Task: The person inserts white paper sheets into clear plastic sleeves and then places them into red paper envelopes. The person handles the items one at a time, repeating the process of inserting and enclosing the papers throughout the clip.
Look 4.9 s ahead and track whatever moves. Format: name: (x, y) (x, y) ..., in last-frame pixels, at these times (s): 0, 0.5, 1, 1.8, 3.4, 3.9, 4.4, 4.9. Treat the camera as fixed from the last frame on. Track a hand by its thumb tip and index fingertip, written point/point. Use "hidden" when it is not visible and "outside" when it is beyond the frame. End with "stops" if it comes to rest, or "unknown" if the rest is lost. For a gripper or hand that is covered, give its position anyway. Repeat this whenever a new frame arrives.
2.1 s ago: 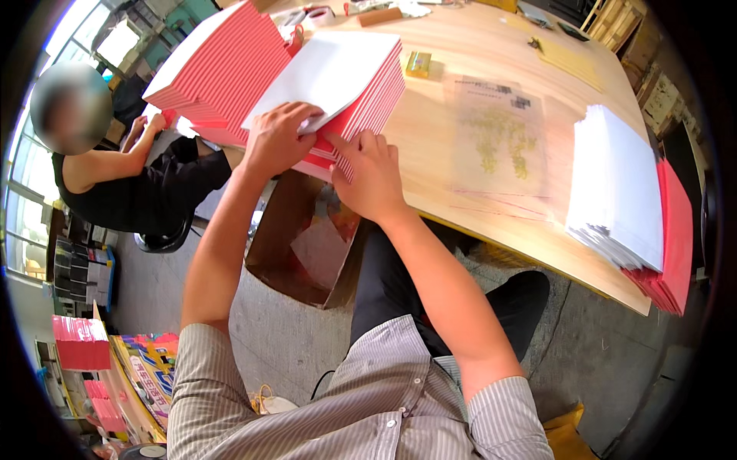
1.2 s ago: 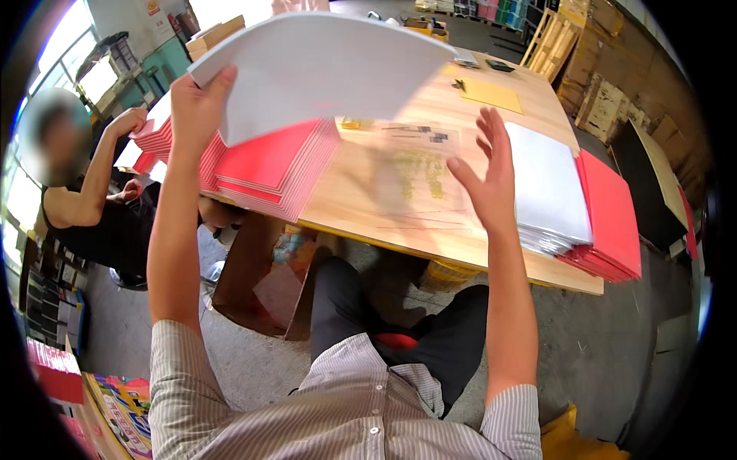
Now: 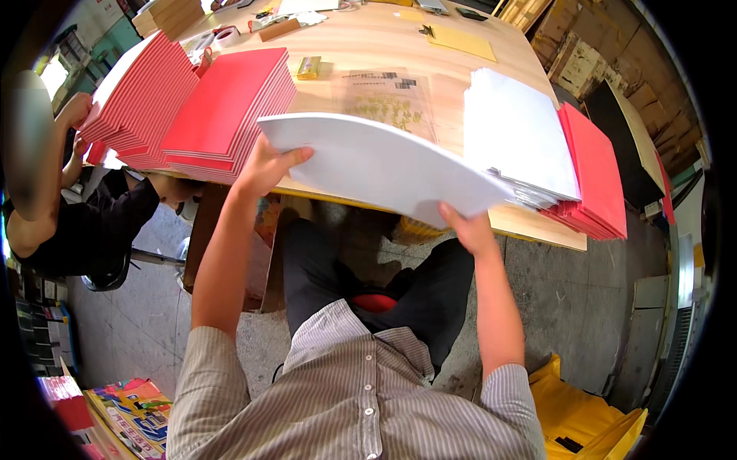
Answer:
bundle of white paper sheets: (386, 164) (410, 276) (421, 273) (422, 280) (436, 284) (437, 281) stops
clear printed plastic sleeve: (382, 99) (382, 99) (382, 99) (402, 129) (405, 157) (405, 171) (402, 181) (400, 187)
left hand: (312, 151)/(314, 133) (365, 204)/(365, 199) (379, 173)/(377, 159) (382, 182)/(381, 175) (383, 198)/(391, 195) (386, 202)/(395, 198) (381, 204)/(391, 196) (367, 206)/(386, 198)
right hand: (438, 206)/(443, 186) (453, 321)/(463, 300) (459, 320)/(464, 304) (459, 327)/(465, 311) (465, 331)/(467, 320) (467, 328)/(468, 317) stops

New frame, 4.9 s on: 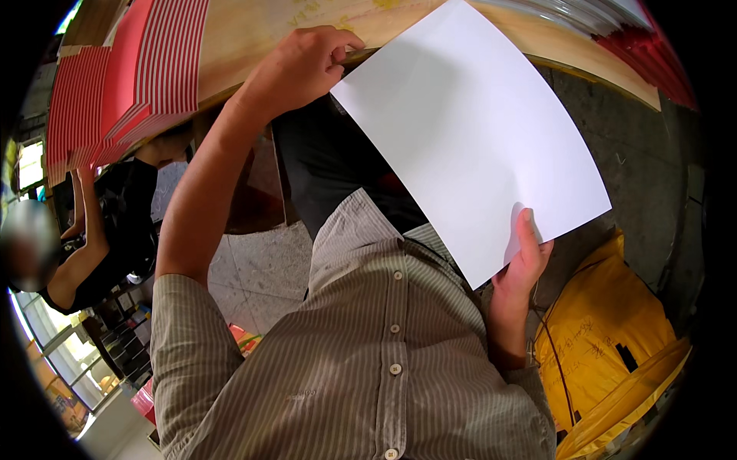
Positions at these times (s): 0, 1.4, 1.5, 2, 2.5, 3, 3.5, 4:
clear printed plastic sleeve: (351, 11) (349, 7) (348, 5) outside outside outside outside outside
left hand: (335, 62)/(359, 42) (329, 75)/(356, 54) (333, 71)/(356, 50) (378, 51)/(389, 44) (346, 69)/(357, 59) (338, 77)/(349, 63) (393, 62)/(400, 53) (381, 78)/(389, 67)
right hand: (526, 212)/(526, 193) (520, 209)/(517, 192) (516, 210)/(513, 194) (515, 209)/(512, 192) (509, 210)/(510, 188) stops

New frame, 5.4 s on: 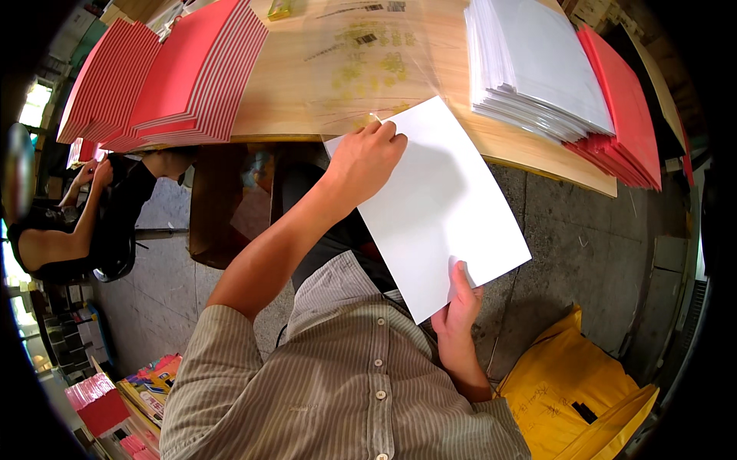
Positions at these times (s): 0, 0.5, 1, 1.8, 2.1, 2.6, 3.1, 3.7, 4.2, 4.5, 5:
bundle of white paper sheets: (430, 207) (427, 194) (416, 179) (403, 146) (401, 147) (398, 138) (401, 131) (405, 134) (404, 133) (398, 130) (399, 125)
clear printed plastic sleeve: (371, 75) (387, 113) (399, 152) (401, 143) (401, 147) (398, 138) (401, 131) (405, 134) (404, 133) (398, 130) (399, 125)
left hand: (382, 152)/(391, 145) (403, 195)/(408, 190) (410, 225)/(420, 212) (410, 215)/(418, 195) (414, 211)/(420, 197) (417, 204)/(421, 189) (432, 198)/(438, 181) (431, 205)/(442, 182) (406, 210)/(416, 186) (436, 205)/(443, 187) (410, 209)/(413, 194)
right hand: (458, 262)/(460, 244) (450, 252)/(449, 236) (445, 238)/(445, 223) (437, 212)/(432, 194) (430, 219)/(433, 193) (423, 215)/(431, 184) (418, 215)/(427, 190) (419, 210)/(425, 186) (418, 206)/(424, 183) (421, 203)/(427, 182) (408, 200)/(418, 180)

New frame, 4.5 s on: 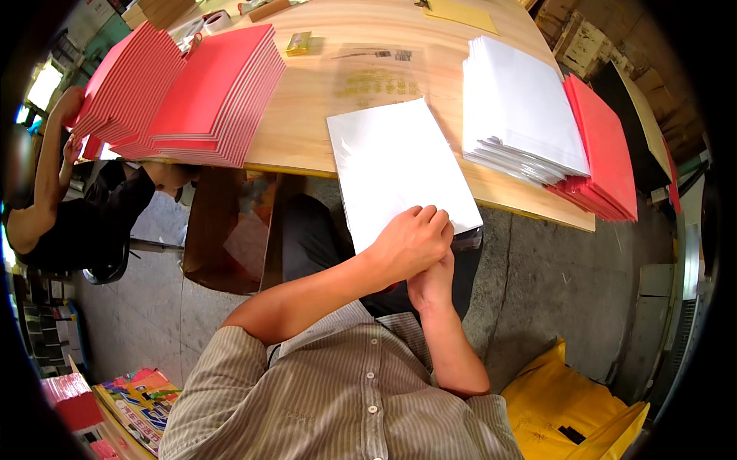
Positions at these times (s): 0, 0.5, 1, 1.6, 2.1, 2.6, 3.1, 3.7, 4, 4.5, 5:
bundle of white paper sheets: (401, 172) (402, 169) (387, 156) (388, 154) (392, 129) (393, 130) (392, 129) (388, 128) stops
clear printed plastic sleeve: (401, 172) (402, 169) (387, 158) (388, 156) (392, 132) (392, 134) (391, 133) stops
thin adhesive backing strip: hidden hidden hidden hidden (399, 201) (369, 202) (371, 202) (374, 202) (374, 202) (303, 219) hidden
left hand: (430, 241)/(437, 225) (407, 244)/(411, 230) (393, 214)/(394, 204) (385, 225)/(404, 208) (386, 192)/(395, 179) (430, 203)/(437, 191) (438, 199)/(439, 195) (433, 203)/(439, 200) (430, 206)/(436, 203) (269, 244)/(271, 243) (231, 253)/(229, 247)
right hand: (417, 239)/(423, 220) (405, 236)/(415, 218) (406, 225)/(404, 218) (409, 225)/(401, 225) (414, 207)/(407, 204) (443, 198)/(442, 196) (449, 198)/(442, 200) (447, 195)/(442, 199) (447, 194)/(443, 200) (452, 197)/(445, 201) (454, 193)/(448, 196)

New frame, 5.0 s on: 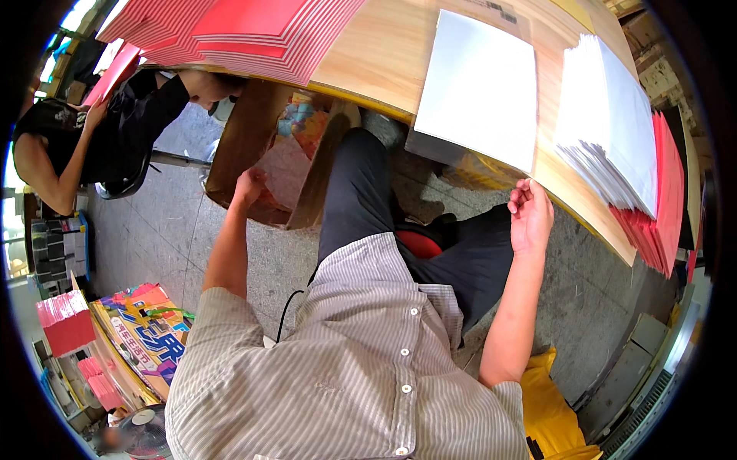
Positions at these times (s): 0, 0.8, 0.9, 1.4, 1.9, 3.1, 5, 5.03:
bundle of white paper sheets: (479, 90) (484, 88) (485, 89) (484, 89) (483, 88) (484, 83) (631, 132) (630, 132)
clear printed plastic sleeve: (478, 93) (484, 91) (484, 93) (484, 89) (483, 88) (484, 83) (631, 132) (630, 132)
stack of clear printed plastic sleeves: (540, 33) (540, 33) (540, 33) (540, 33) (540, 33) (540, 33) (508, 42) (507, 43)
left hand: (262, 178)/(261, 172) (398, 160)/(408, 120) (418, 149)/(430, 126) (424, 126)/(422, 120) (423, 119)/(415, 114) (418, 122)/(433, 109) (472, 101)/(481, 71) (466, 102)/(476, 73)
right hand: (532, 181)/(526, 182) (532, 181)/(524, 183) (533, 182)/(524, 184) (519, 163)/(523, 161) (523, 155)/(526, 161) (503, 185)/(504, 175) (643, 199)/(631, 199) (641, 199)/(629, 199)

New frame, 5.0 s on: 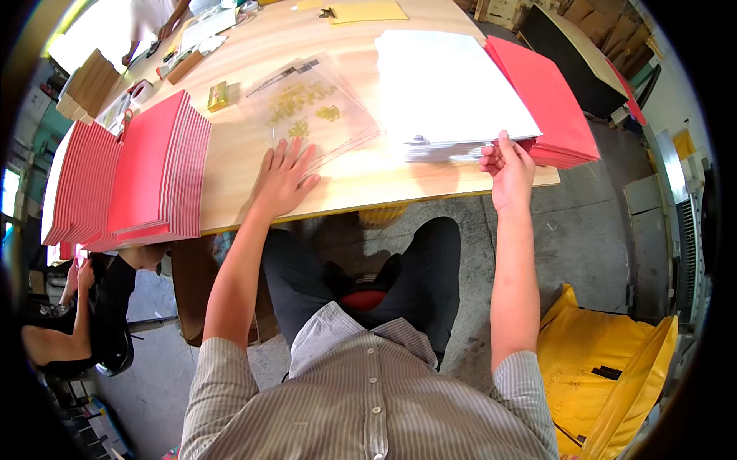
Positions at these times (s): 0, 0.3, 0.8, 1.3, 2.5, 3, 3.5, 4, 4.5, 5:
stack of clear printed plastic sleeves: (309, 109) (306, 118) (303, 121) stops
bundle of red paper sheets: (145, 162) (145, 162) (145, 162) (145, 162) (139, 174) stops
left hand: (314, 174)/(310, 145) (295, 197)/(297, 169) (301, 198)/(300, 172) (296, 198)/(288, 171) (147, 217)/(147, 201) (145, 216)/(146, 202) (147, 218)/(146, 202) (143, 224)/(146, 208) (147, 226)/(147, 208) (150, 220)/(148, 203)
right hand: (505, 130)/(495, 140) (470, 170)/(460, 181) (340, 155)/(357, 132) (336, 165)/(346, 135) (338, 161)/(350, 133) unknown

